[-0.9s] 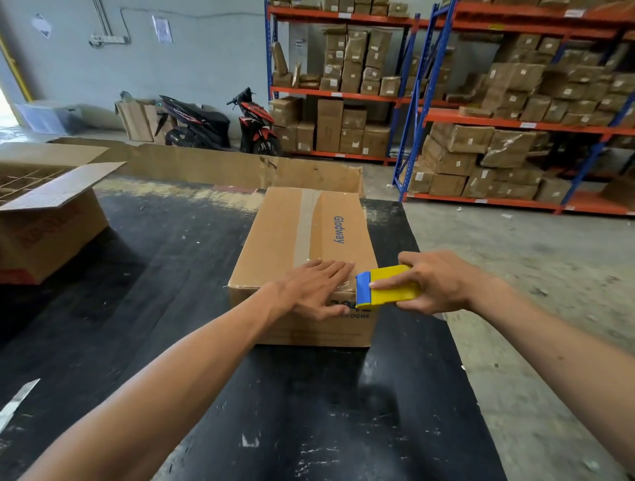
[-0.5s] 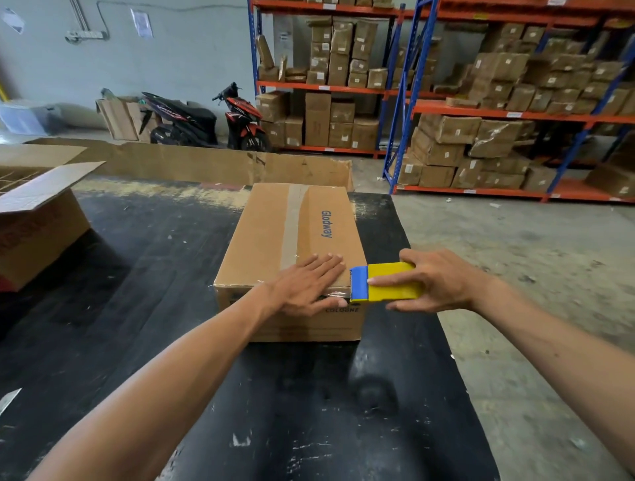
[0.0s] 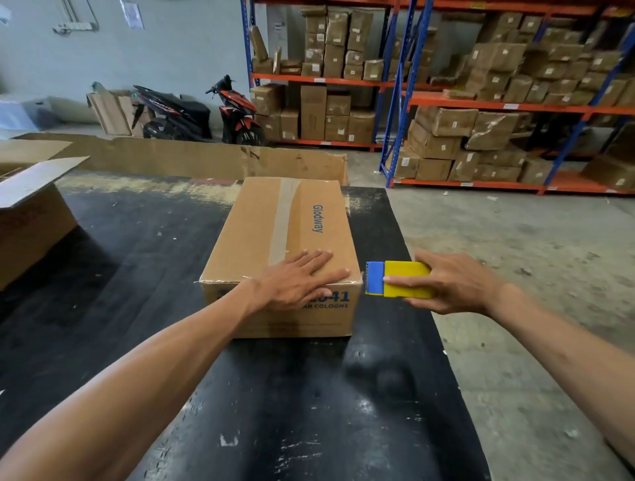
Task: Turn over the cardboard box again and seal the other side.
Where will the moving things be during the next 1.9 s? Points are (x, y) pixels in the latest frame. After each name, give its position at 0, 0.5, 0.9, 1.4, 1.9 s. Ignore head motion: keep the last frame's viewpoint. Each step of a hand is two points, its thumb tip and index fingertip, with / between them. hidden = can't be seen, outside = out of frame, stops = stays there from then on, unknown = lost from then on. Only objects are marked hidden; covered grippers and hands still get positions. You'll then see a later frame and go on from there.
brown Glodway cardboard box: (284, 251) (284, 251) (280, 253) (289, 254) (303, 258)
yellow and blue tape dispenser: (399, 279) (394, 296) (402, 292) (381, 300) (344, 340)
left hand: (330, 288)/(347, 264) (360, 286)/(349, 263) (366, 274)/(344, 242) (300, 296)/(305, 260) (302, 278)/(312, 255)
right hand: (407, 301)/(384, 274) (410, 329)/(395, 306) (408, 322)/(397, 304) (379, 314)/(367, 292) (334, 338)/(328, 314)

